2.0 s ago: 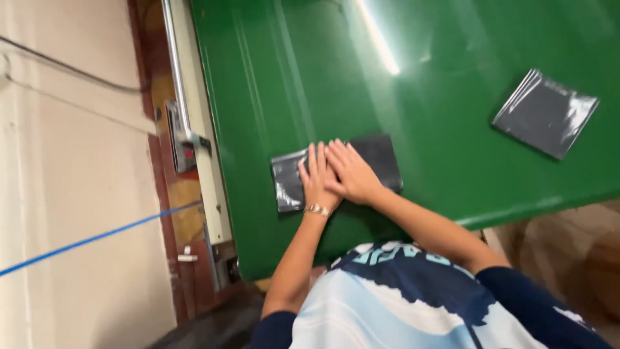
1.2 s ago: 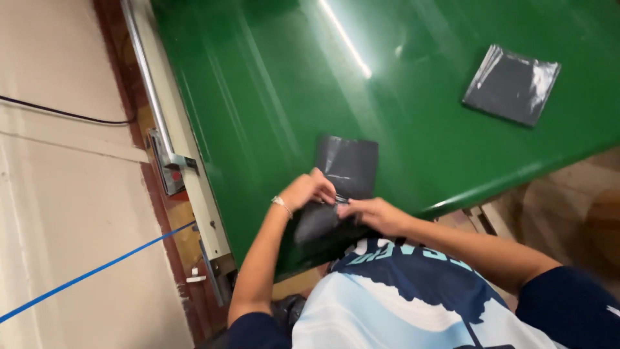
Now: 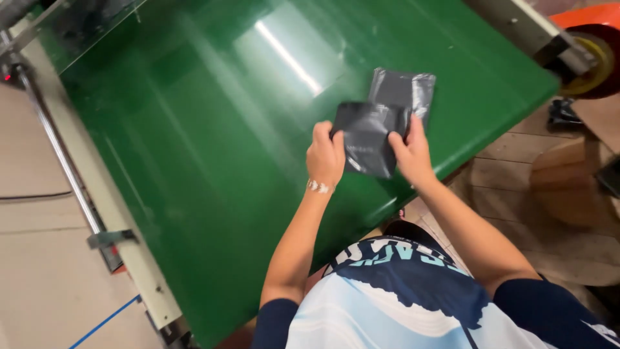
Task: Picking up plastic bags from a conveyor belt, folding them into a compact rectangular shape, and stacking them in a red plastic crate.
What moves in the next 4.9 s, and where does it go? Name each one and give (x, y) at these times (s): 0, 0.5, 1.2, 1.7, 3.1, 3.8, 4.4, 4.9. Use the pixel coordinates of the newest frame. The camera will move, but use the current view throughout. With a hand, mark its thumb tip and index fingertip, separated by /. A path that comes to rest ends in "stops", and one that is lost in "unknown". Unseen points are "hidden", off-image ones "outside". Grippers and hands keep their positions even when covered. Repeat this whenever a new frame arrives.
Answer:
dark gray plastic bag: (370, 139) (394, 107) (397, 124) (389, 195) outside stops
dark gray plastic bag: (403, 94) (404, 105) (405, 124) (392, 194) hidden hidden hidden hidden
dark gray plastic bag: hidden hidden hidden hidden hidden hidden (313, 9) (359, 70)
left hand: (339, 132)/(330, 125) (378, 92)/(369, 89) (396, 131)/(392, 121) (372, 191)/(369, 188) outside (512, 247)/(502, 239) (391, 272)/(387, 263) (406, 256)/(400, 244)
right hand: (397, 132)/(404, 109) (422, 96)/(438, 69) (406, 134)/(390, 96) (414, 182)/(412, 184) outside (539, 221)/(533, 216) (406, 170)/(402, 157) (446, 92)/(466, 74)

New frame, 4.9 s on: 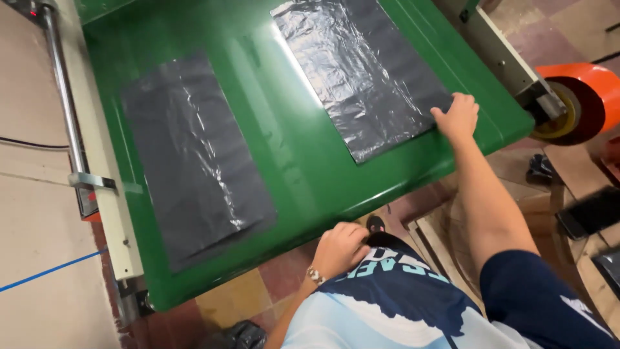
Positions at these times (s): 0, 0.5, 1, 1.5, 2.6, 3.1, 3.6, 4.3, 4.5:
dark gray plastic bag: (360, 73) (370, 72) (382, 75) (361, 113) (366, 125) (372, 126) (376, 128) (393, 126) (390, 129)
left hand: (369, 247)/(366, 235) (411, 186)/(390, 153) (371, 177)/(370, 174) (302, 97)/(297, 97) (294, 149)/(304, 148) (379, 137)/(365, 114) (349, 172)/(345, 175) (367, 119)/(357, 126) (358, 133)/(344, 129)
right hand: (434, 110)/(455, 97) (433, 101)/(445, 95) (473, 136)/(461, 123) (382, 71)/(385, 62) (422, 119)/(416, 115) (349, 133)/(349, 107) (367, 182)/(352, 152) (413, 135)/(414, 134) (429, 140)/(432, 137)

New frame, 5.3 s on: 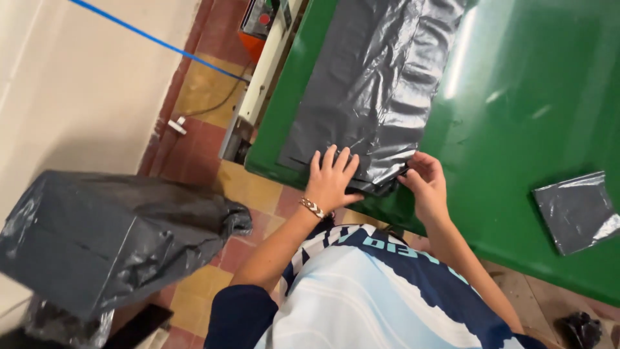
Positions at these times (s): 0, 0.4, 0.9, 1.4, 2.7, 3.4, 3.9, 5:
dark gray plastic bag: (376, 82) (373, 74) (372, 76) (373, 77) (373, 88) (378, 83) (366, 108) (373, 129)
left hand: (360, 200)/(357, 158) (362, 162)/(362, 153) (344, 175)/(340, 146) (339, 172)/(344, 172) (338, 32)/(330, 22) (392, 78)/(393, 63) (304, 58)/(318, 64) (348, 167)/(338, 163)
right hand: (408, 172)/(416, 156) (421, 185)/(434, 157) (392, 155)/(398, 124) (392, 174)/(393, 144) (428, 42)/(437, 42) (427, 33)/(445, 22) (416, 125)/(416, 119) (339, 170)/(337, 155)

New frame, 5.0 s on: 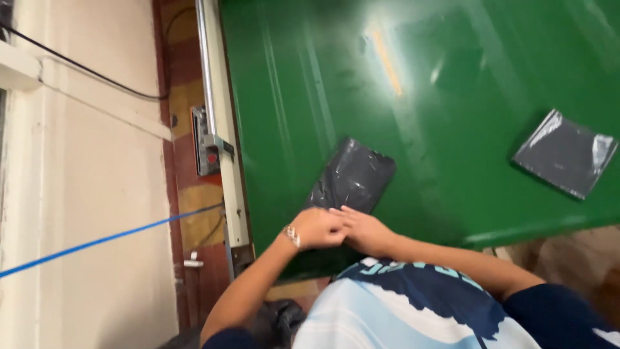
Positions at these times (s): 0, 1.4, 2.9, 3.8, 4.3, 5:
dark gray plastic bag: (566, 154) hidden outside hidden hidden hidden
dark gray plastic bag: (349, 184) (582, 153) outside outside outside outside
left hand: (347, 233)/(337, 233) (550, 134)/(527, 136) outside outside outside outside
right hand: (342, 240)/(332, 230) (608, 157)/outside outside outside outside outside

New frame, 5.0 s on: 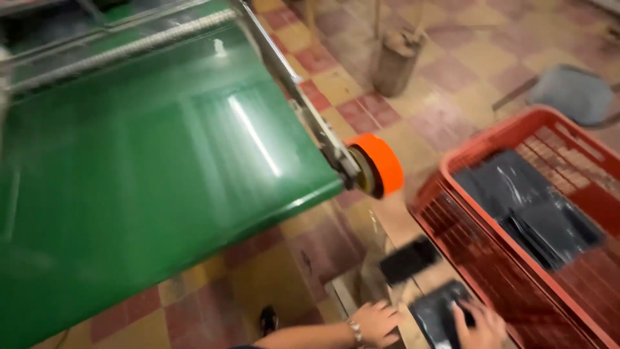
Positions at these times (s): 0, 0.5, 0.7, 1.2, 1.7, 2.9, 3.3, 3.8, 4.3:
dark gray plastic bag: hidden (114, 10) (114, 10) (114, 10) (114, 10) (223, 169) (220, 157) (210, 160) (220, 164)

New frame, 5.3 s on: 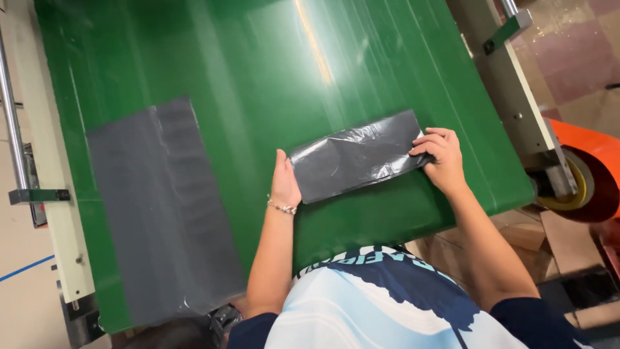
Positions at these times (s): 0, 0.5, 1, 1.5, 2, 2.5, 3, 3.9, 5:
dark gray plastic bag: (357, 156) (359, 164) (364, 159) (380, 168) (374, 166) stops
dark gray plastic bag: (165, 211) (165, 211) (165, 211) (165, 211) (165, 211) (166, 214) (172, 188) (192, 157) (176, 188)
left hand: (280, 153)/(301, 148) (370, 175)/(355, 146) (329, 199)/(322, 195) (349, 159)/(343, 169) (328, 220)/(310, 197) (177, 317)/(170, 307) (95, 257)/(86, 252) (121, 156)/(108, 147) (132, 233)/(119, 222)
right hand: (418, 153)/(412, 153) (338, 167)/(338, 137) (357, 193)/(350, 161) (398, 184)/(390, 185) (374, 211)/(370, 206) (235, 311)/(204, 308) (212, 206)/(205, 204) (189, 114)/(195, 92) (202, 204)/(188, 196)

